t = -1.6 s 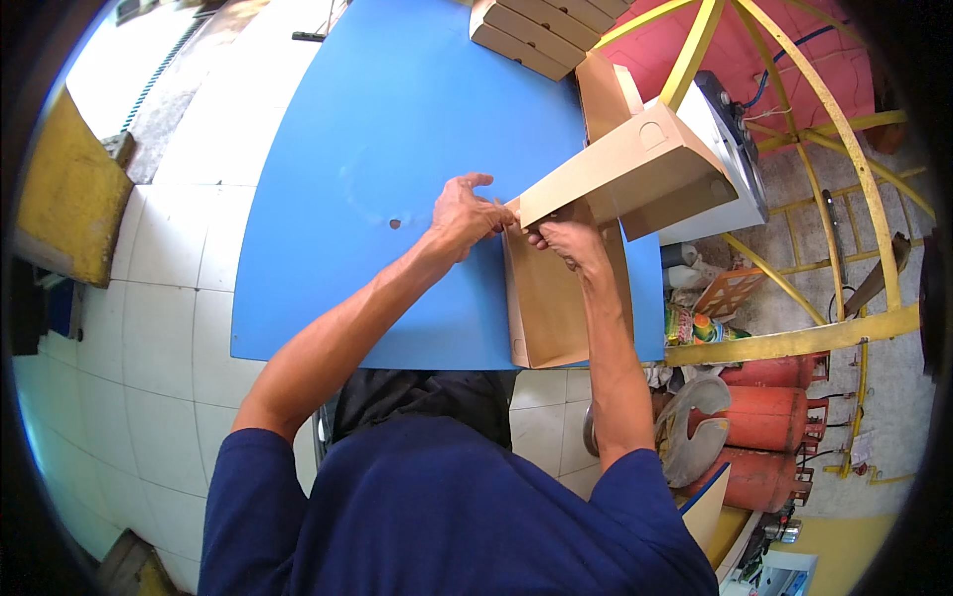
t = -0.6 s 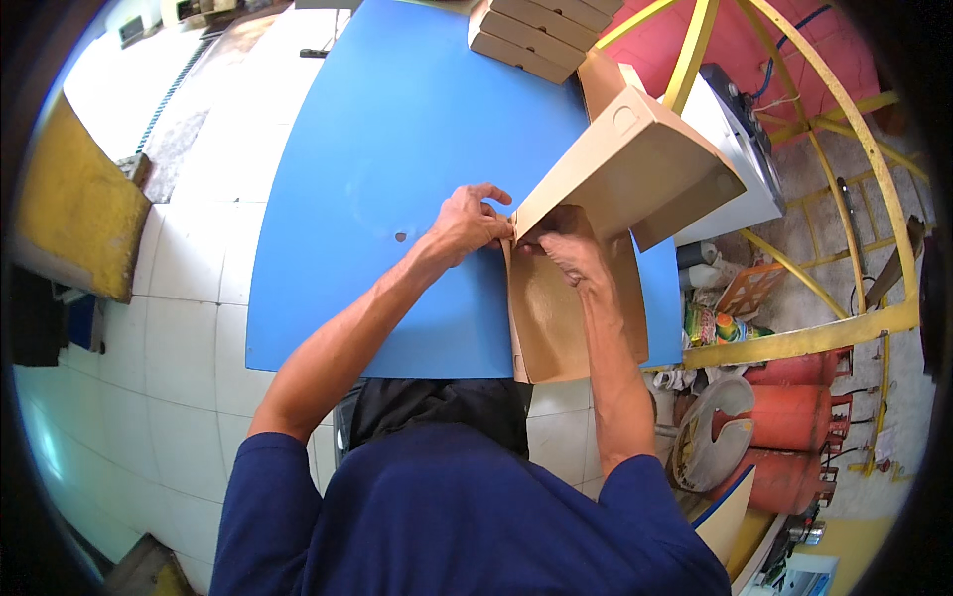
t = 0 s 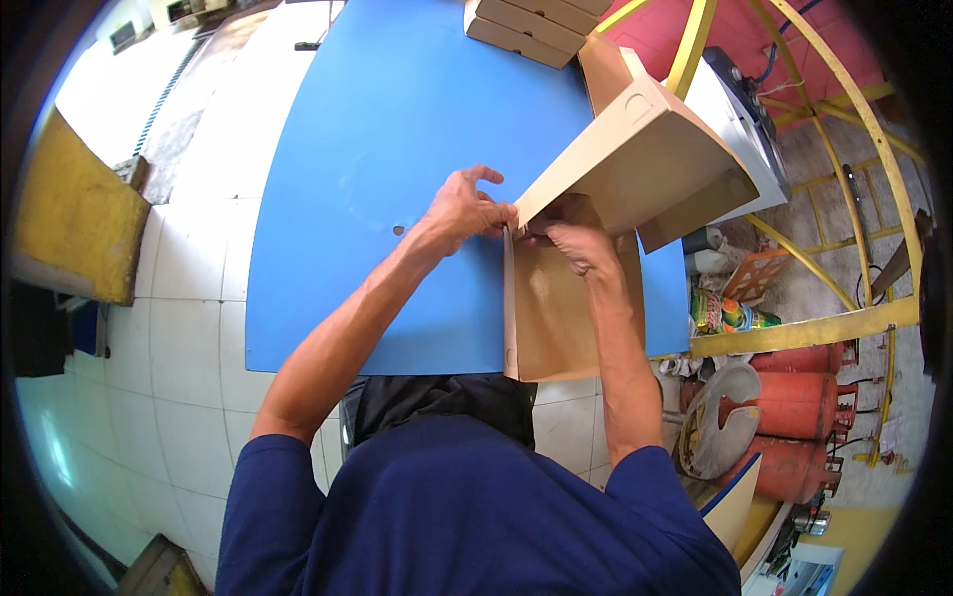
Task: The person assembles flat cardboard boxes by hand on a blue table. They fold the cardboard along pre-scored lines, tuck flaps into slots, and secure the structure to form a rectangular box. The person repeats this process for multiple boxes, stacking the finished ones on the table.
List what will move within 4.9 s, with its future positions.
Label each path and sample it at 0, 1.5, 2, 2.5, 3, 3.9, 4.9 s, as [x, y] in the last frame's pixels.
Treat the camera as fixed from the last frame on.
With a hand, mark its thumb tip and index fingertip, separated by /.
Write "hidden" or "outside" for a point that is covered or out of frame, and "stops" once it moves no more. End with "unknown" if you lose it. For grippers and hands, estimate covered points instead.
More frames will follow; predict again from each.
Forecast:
brown cardboard box: [596, 238] [560, 228] [549, 231] [541, 180] [529, 152] [431, 118] [427, 3]
left hand: [513, 214]/[503, 184] [491, 155]/[509, 130] [422, 284]/[445, 232] [491, 189]/[467, 154] [527, 193]/[540, 194] [374, 128]/[344, 118] [327, 111]/[322, 120]
right hand: [523, 219]/[520, 207] [649, 235]/[655, 217] [597, 323]/[637, 279] [567, 276]/[605, 246] [561, 261]/[597, 223] [501, 182]/[483, 145] [446, 24]/[431, 13]

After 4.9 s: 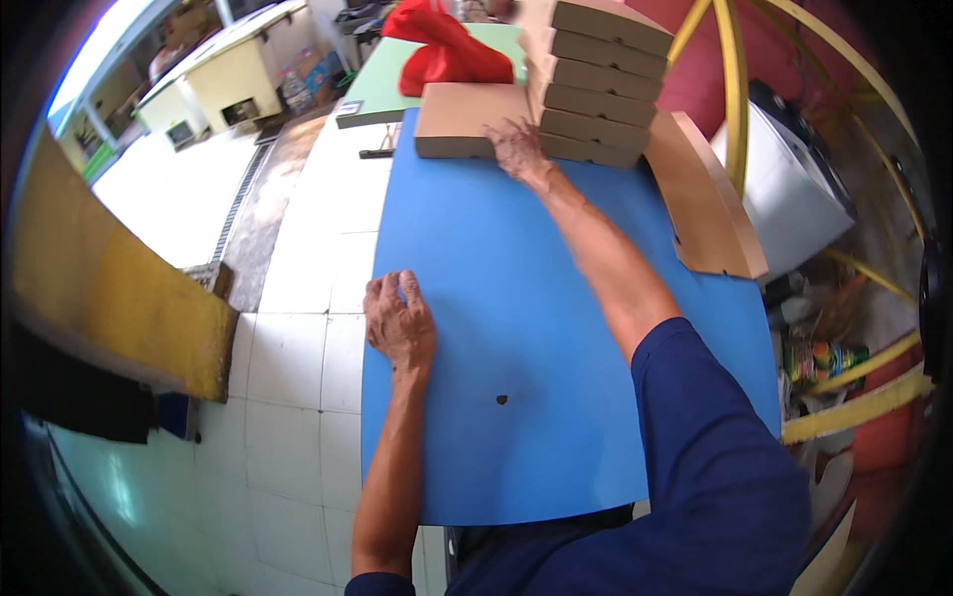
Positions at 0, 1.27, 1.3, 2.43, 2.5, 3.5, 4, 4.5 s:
flat cardboard box blank: [706, 197] [698, 192] [698, 192] [693, 177] [702, 172] [749, 438] [680, 388] [804, 421]
left hand: [404, 274]/[401, 279] [395, 273]/[397, 280] [396, 273]/[397, 280] [393, 273]/[391, 279] [396, 271]/[394, 277] [411, 243]/[409, 225] [718, 329]/[729, 294] [911, 343]/[921, 280]
right hand: [496, 141]/[478, 130] [669, 253]/[672, 236] [669, 253]/[671, 237] [724, 193]/[714, 201] [750, 187]/[739, 192] [791, 527]/[790, 509] [769, 461]/[779, 448] unknown

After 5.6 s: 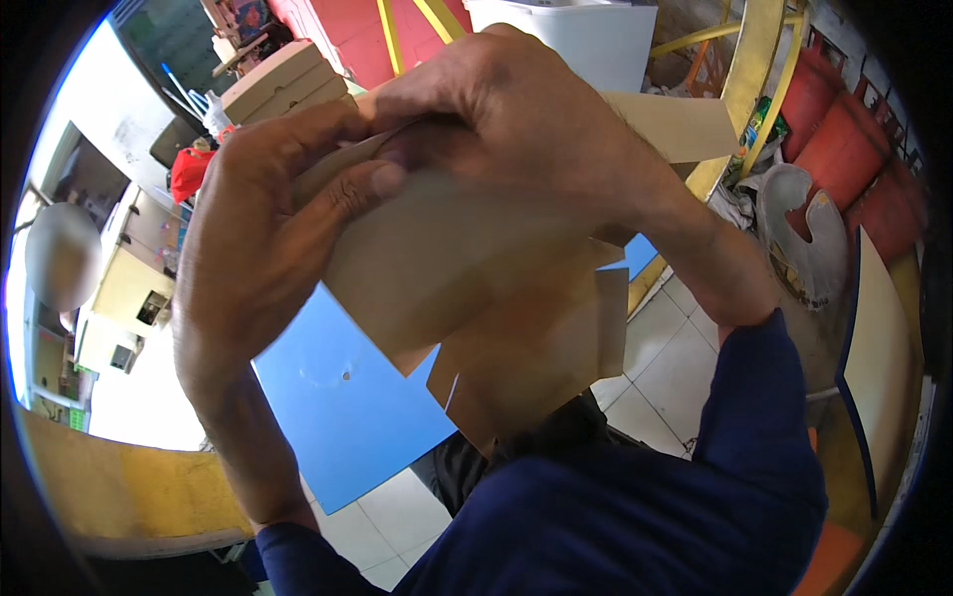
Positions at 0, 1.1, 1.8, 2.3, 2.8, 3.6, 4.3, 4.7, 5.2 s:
flat cardboard box blank: [499, 283] [397, 329] [419, 324] [447, 313] [430, 322] [435, 294] [425, 316] [419, 335] [407, 326]
left hand: [350, 153]/[359, 121] [188, 226]/[228, 210] [250, 196]/[244, 187] [240, 188]/[246, 184] [245, 186]/[250, 177] [298, 158]/[303, 162] [253, 250]/[285, 240] [248, 267]/[277, 250] [248, 289]/[275, 270]
right hand: [409, 139]/[385, 133] [518, 87]/[506, 54] [504, 82]/[488, 34] [620, 67]/[525, 26] [537, 102]/[507, 43] [330, 393]/[300, 273] [500, 140]/[464, 151] [457, 129]/[438, 138] [438, 160]/[424, 169]

